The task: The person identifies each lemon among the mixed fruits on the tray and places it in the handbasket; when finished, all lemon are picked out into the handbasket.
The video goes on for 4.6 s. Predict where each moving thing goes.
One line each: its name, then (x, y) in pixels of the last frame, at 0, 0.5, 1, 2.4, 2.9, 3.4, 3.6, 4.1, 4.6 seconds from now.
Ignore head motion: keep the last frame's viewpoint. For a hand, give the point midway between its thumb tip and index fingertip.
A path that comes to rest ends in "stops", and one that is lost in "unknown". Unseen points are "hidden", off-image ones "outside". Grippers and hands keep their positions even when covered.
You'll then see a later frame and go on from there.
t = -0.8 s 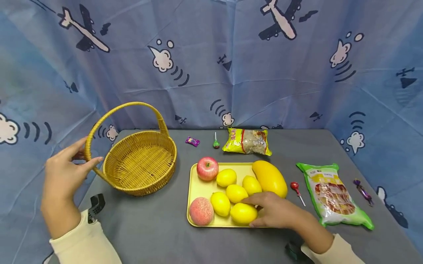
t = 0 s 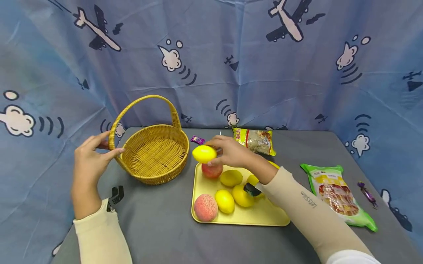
yellow lemon: (204, 154) (178, 150) stops
yellow lemon: (243, 196) (243, 196) (243, 196) (244, 199) (243, 199) (243, 190) (239, 180) (210, 154) (189, 151)
right hand: (213, 155) (186, 152) (189, 155) (246, 195) (244, 198) (246, 189) (241, 179) (214, 153) (193, 149)

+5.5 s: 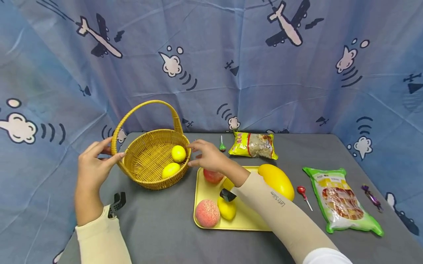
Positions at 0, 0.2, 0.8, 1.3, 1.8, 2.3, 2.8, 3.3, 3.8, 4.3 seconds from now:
yellow lemon: (256, 186) (256, 186) (256, 186) (252, 190) (250, 192) (252, 188) (250, 183) (248, 182) (248, 183) (245, 180)
right hand: (195, 155) (212, 156) (252, 172) (257, 188) (255, 191) (256, 186) (253, 182) (252, 182) (252, 183) (248, 180)

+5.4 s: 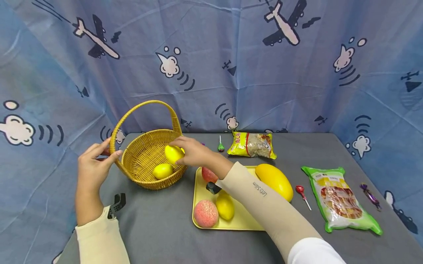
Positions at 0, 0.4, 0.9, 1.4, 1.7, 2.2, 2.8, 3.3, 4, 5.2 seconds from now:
yellow lemon: (174, 154) (164, 157) (166, 146) stops
yellow lemon: (229, 183) (229, 183) (229, 183) (229, 183) (229, 183) (231, 183) (225, 173) (214, 175) (215, 175) (174, 152)
left hand: (125, 145) (125, 145) (125, 144) (125, 144) (125, 143) (125, 144) (125, 143) (125, 144) (131, 142) (132, 141)
right hand: (180, 154) (170, 157) (181, 153) (222, 154) (231, 170) (239, 183) (231, 174) (220, 175) (221, 176) (180, 152)

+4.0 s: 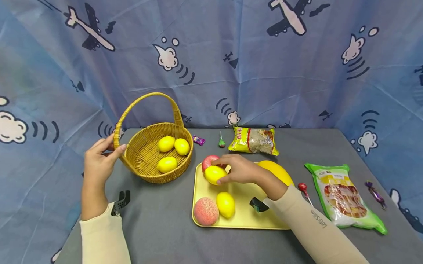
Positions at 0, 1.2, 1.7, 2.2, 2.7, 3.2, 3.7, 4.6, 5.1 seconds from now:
yellow lemon: (215, 175) (173, 150) (165, 155) stops
yellow lemon: (225, 205) (225, 205) (225, 205) (225, 205) (226, 206) (228, 209) (229, 195) (219, 191) (218, 191)
right hand: (221, 174) (179, 149) (192, 148) (219, 173) (234, 197) (235, 208) (235, 195) (224, 190) (224, 190)

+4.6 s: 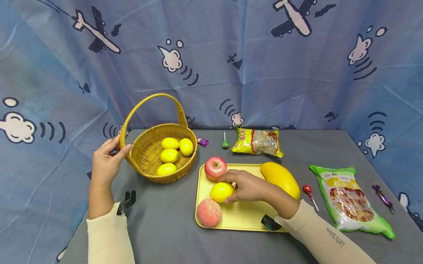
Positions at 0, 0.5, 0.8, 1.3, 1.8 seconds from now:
yellow lemon: (222, 192) (222, 192) (222, 191) (222, 175) (190, 159)
right hand: (228, 191) (227, 191) (228, 190) (228, 175) (197, 159)

